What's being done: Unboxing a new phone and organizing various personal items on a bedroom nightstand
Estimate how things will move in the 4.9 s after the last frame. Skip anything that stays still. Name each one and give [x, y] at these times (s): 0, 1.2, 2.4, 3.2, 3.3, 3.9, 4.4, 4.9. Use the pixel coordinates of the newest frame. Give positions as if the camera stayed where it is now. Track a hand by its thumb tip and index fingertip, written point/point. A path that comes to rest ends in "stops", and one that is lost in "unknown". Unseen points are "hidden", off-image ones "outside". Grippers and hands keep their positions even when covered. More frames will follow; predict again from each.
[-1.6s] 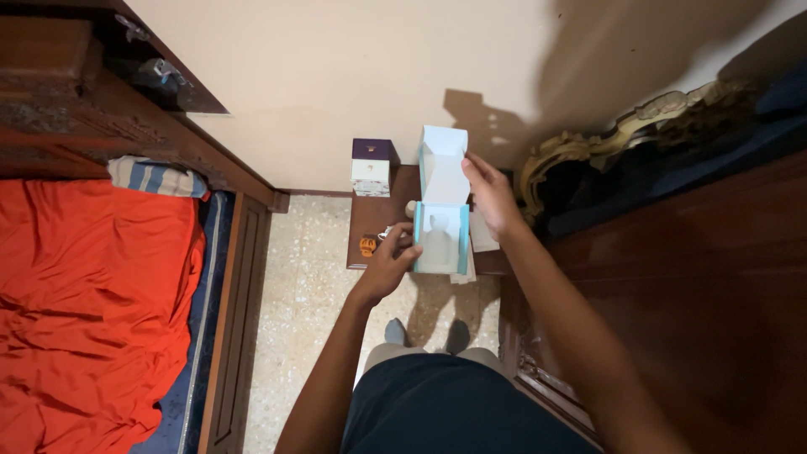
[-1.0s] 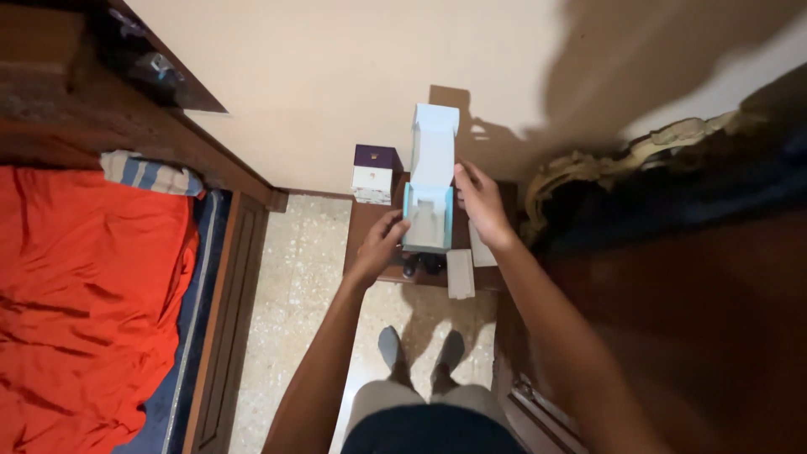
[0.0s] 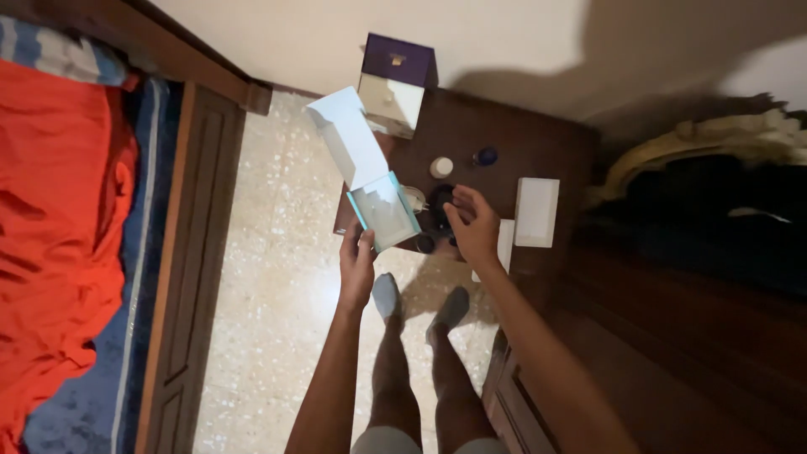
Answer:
teal perfume box: [383, 209] [391, 206] [404, 313] [470, 336] [474, 345] [499, 371] [505, 393] [512, 418]
frosted perfume bottle with white cap: [441, 168] [443, 170] [487, 407] outside outside outside outside outside
left hand: [369, 230]/[363, 212] [383, 222]/[374, 209] [366, 342]/[368, 305] [415, 359]/[419, 328] [424, 369]/[425, 331] [447, 394]/[452, 346] [449, 416]/[451, 366] [461, 448]/[465, 384]
right hand: [446, 204]/[457, 187] [435, 178]/[449, 158] [490, 436]/[490, 341] outside outside outside outside outside

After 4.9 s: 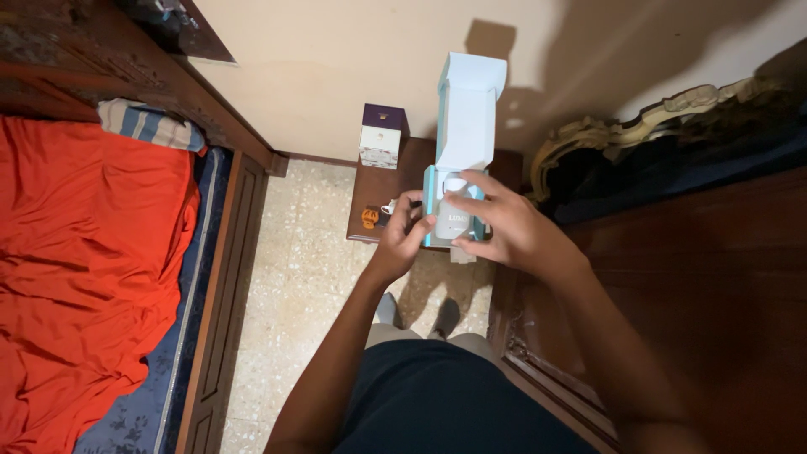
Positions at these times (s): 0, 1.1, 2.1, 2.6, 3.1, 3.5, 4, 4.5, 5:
teal perfume box: [453, 203] [447, 191] [449, 198] [450, 200] [448, 200] [449, 194] [449, 196] [440, 196] [432, 183]
frosted perfume bottle with white cap: [454, 211] [444, 196] [447, 203] [446, 205] [444, 204] [441, 213] hidden hidden hidden
left hand: [434, 217]/[434, 197] [419, 201]/[424, 179] [443, 215]/[433, 191] [445, 214]/[432, 194] [419, 189]/[430, 196] [417, 182]/[431, 191] [417, 177]/[424, 183] [425, 178]/[422, 188] [422, 171]/[408, 181]
right hand: [456, 243]/[440, 198] [469, 197]/[498, 161] [445, 210]/[451, 194] [462, 180]/[465, 179] [477, 155]/[477, 136] [472, 186]/[465, 152] [478, 192]/[467, 159] [474, 191]/[461, 164] [422, 225]/[453, 165]

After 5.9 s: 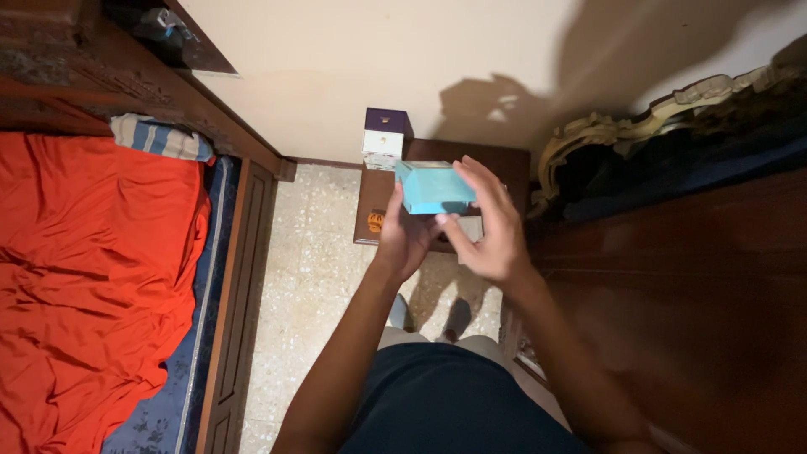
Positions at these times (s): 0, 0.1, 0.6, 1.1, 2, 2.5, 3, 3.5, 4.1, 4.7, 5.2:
teal perfume box: [435, 188] [436, 189] [444, 193] [449, 205] [447, 201] [449, 200] [441, 197] [431, 185] [440, 182] [453, 190] [437, 203]
left hand: [394, 175]/[424, 174] [394, 175]/[425, 176] [405, 177]/[441, 179] [418, 184]/[453, 192] [415, 187]/[450, 193] [415, 181]/[449, 189] [407, 174]/[440, 180] [398, 172]/[429, 174] [401, 165]/[438, 171] [429, 204]/[420, 187] [423, 229]/[407, 187]
right hand: [442, 216]/[456, 163] [458, 212]/[462, 164] [477, 194]/[468, 164] [493, 198]/[418, 178] [485, 194]/[427, 181] [490, 194]/[430, 184] [483, 198]/[412, 177] [459, 206]/[423, 170] [462, 189]/[468, 136] [467, 198]/[457, 172] [446, 228]/[450, 173]

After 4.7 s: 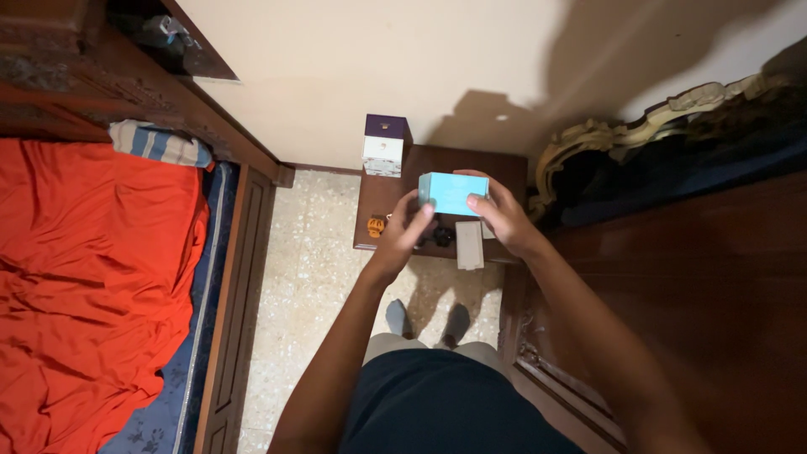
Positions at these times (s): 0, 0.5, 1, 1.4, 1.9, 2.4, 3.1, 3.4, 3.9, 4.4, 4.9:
teal perfume box: [454, 193] [438, 206] [416, 211] [417, 208] [389, 197] [379, 183] [381, 178] stops
left hand: [431, 207]/[422, 191] [424, 232]/[409, 190] [410, 220]/[401, 184] [409, 220]/[398, 194] [381, 209]/[374, 182] [363, 196]/[366, 177] [367, 188]/[367, 176] [368, 186]/[368, 174] [367, 184]/[367, 171] [367, 185]/[367, 172] [353, 207]/[361, 198]
right hand: [468, 201]/[458, 175] [448, 231]/[451, 177] [424, 257]/[440, 175] [434, 219]/[438, 181] [402, 213]/[409, 186] [386, 193]/[394, 174] [383, 188]/[395, 175] [383, 183]/[393, 172] [385, 186]/[396, 178] [385, 187]/[397, 182] [417, 193]/[416, 185]

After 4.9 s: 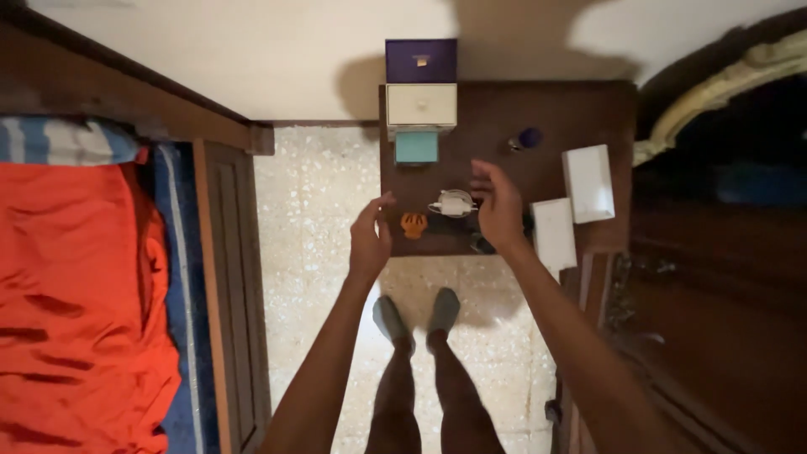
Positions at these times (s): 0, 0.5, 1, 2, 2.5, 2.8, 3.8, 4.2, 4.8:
white phone box lid: [588, 183] [588, 183] [588, 183] [587, 182] [596, 178] [600, 187] [581, 265] [593, 273] [623, 268]
left hand: [383, 216]/[394, 201] [451, 273]/[464, 247] [523, 220]/[533, 202] [577, 200]/[569, 184] [585, 198]/[580, 180] [589, 197]/[568, 181] [540, 266]/[532, 256] [575, 287]/[564, 280] [596, 278]/[583, 272]
right hand: [483, 179]/[478, 163] [548, 269]/[550, 246] [586, 233]/[583, 215] [604, 206]/[618, 194] [614, 203]/[612, 197] [628, 213]/[627, 206] [626, 240]/[617, 229] [622, 257]/[610, 246] [657, 263]/[621, 249]

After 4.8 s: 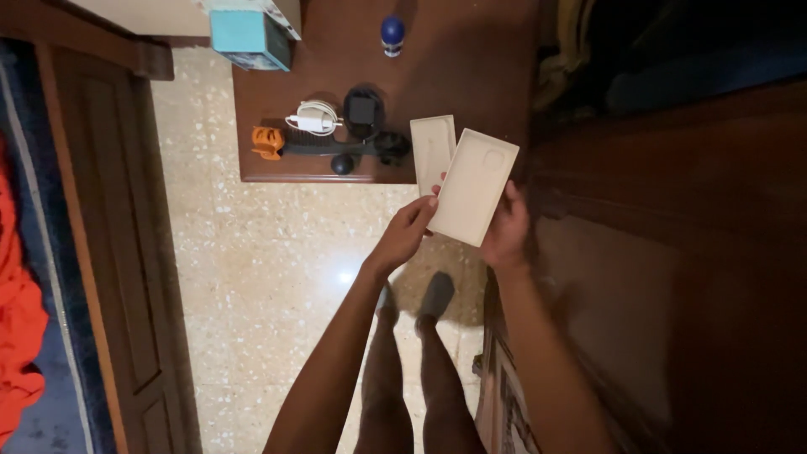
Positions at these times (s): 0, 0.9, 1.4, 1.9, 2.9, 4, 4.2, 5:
white phone box lid: [473, 187] [484, 166] [491, 177] [498, 307] hidden hidden hidden hidden
white phone box base tray: [431, 151] [433, 156] [435, 175] [404, 262] outside outside outside outside
left hand: [440, 198]/[443, 196] [418, 178]/[405, 186] [418, 196]/[416, 193] [384, 277]/[383, 264] outside outside/[283, 441] outside outside
right hand: [501, 177]/[469, 162] [512, 159]/[477, 149] [518, 167]/[484, 155] [540, 264]/[478, 243] unknown

